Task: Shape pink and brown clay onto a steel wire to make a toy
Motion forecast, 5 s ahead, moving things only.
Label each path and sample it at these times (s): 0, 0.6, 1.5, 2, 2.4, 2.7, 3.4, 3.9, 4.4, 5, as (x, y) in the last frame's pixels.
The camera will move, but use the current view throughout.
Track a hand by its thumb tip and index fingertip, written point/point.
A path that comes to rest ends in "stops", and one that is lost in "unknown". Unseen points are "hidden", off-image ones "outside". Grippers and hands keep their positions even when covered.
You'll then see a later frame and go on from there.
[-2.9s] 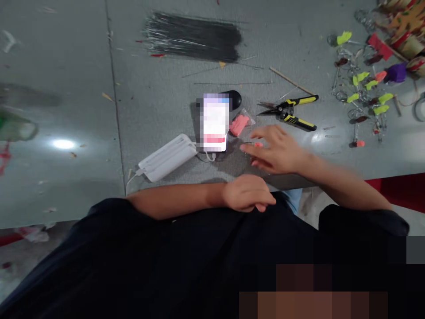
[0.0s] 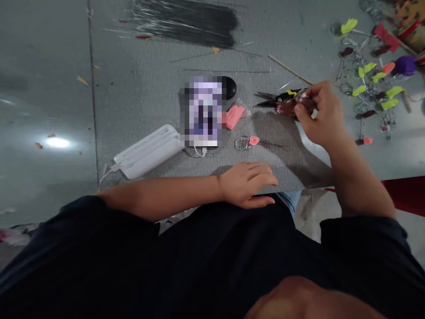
left hand: (274, 202)/(275, 186) (272, 193)/(270, 186) (260, 185)/(277, 184) (263, 197)/(271, 201) (266, 196)/(265, 197) (266, 184)/(275, 183) (277, 202)/(266, 193) (277, 203)/(264, 194) (277, 201)/(264, 193) (274, 192)/(273, 186)

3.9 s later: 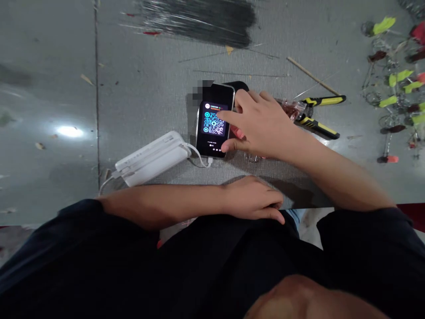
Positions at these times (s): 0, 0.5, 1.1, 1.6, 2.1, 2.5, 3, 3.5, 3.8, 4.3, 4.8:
left hand: (287, 226)/(272, 211) (287, 224)/(271, 210) (284, 213)/(282, 204) (285, 210)/(287, 198) (281, 211)/(283, 201) (281, 212)/(283, 201) (281, 213)/(281, 202) (281, 213)/(281, 203) (281, 213)/(281, 203) (281, 213)/(280, 204) (276, 215)/(281, 221)
right hand: (214, 146)/(220, 115) (216, 148)/(222, 119) (219, 156)/(221, 125) (218, 168)/(221, 146) (219, 161)/(225, 140) (220, 156)/(220, 131) (210, 150)/(210, 122) (210, 145)/(211, 122) (206, 145)/(210, 120) (186, 143)/(203, 109) (194, 141)/(206, 105)

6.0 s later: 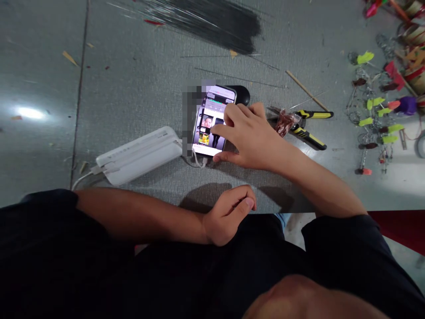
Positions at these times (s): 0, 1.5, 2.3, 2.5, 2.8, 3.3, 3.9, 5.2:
left hand: (254, 198)/(251, 213) (261, 214)/(244, 228) (262, 222)/(252, 232) (264, 218)/(269, 217) (266, 212)/(273, 209) (264, 203)/(270, 202) (265, 212)/(272, 211) (263, 206)/(270, 204)
right hand: (215, 154)/(214, 132) (208, 153)/(207, 128) (215, 169)/(220, 128) (215, 169)/(223, 139) (214, 169)/(218, 137) (214, 166)/(218, 140) (216, 161)/(223, 142) (220, 157)/(225, 141)

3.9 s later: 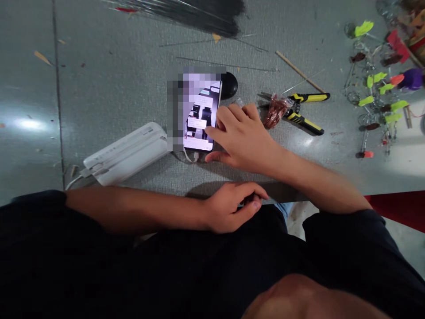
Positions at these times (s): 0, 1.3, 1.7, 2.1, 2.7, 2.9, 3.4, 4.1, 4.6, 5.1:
left hand: (259, 203)/(267, 201) (258, 197)/(265, 194) (256, 192)/(264, 186) (260, 195)/(261, 202) (258, 195)/(242, 194) (264, 193)/(249, 198) (271, 193)/(253, 199) (257, 261)/(237, 242) (265, 229)/(252, 231) (265, 228)/(253, 230)
right hand: (206, 155)/(213, 135) (210, 150)/(214, 133) (211, 147)/(213, 133) (209, 152)/(213, 141) (247, 201)/(238, 178) (252, 196)/(244, 183) (257, 200)/(253, 180) (203, 169)/(194, 149) (207, 164)/(200, 153) (207, 164)/(199, 152)

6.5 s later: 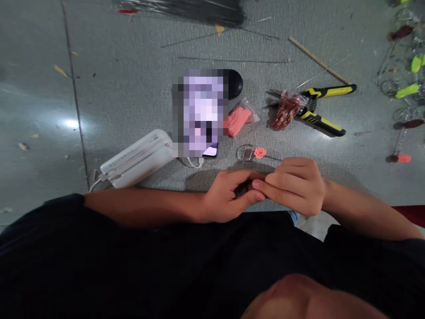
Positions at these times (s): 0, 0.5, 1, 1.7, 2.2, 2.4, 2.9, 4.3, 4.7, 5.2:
left hand: (270, 198)/(266, 190) (266, 188)/(260, 188) (270, 220)/(267, 217) (266, 281)/(245, 252) (261, 250)/(233, 244) (261, 247)/(234, 240) (268, 257)/(249, 238) (271, 233)/(278, 236) (271, 237)/(275, 237) (272, 236)/(274, 238)

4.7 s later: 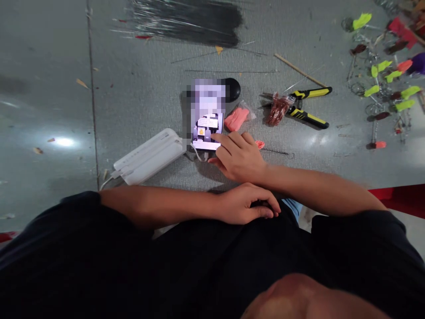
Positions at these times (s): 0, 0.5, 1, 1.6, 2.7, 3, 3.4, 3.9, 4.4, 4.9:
left hand: (275, 217)/(279, 217) (275, 216)/(278, 218) (276, 215)/(277, 220) (275, 216)/(277, 221) (273, 217)/(276, 222) (273, 217)/(276, 221) (272, 211)/(277, 215) (271, 195)/(275, 201) (274, 185)/(272, 189) (270, 184)/(270, 189)
right hand: (208, 162)/(218, 154) (208, 160)/(220, 153) (205, 166)/(215, 158) (206, 169)/(216, 162) (206, 176)/(218, 166) (207, 172)/(218, 164) (215, 157)/(226, 151) (279, 108)/(274, 111) (287, 116)/(287, 114) (295, 106)/(292, 107)

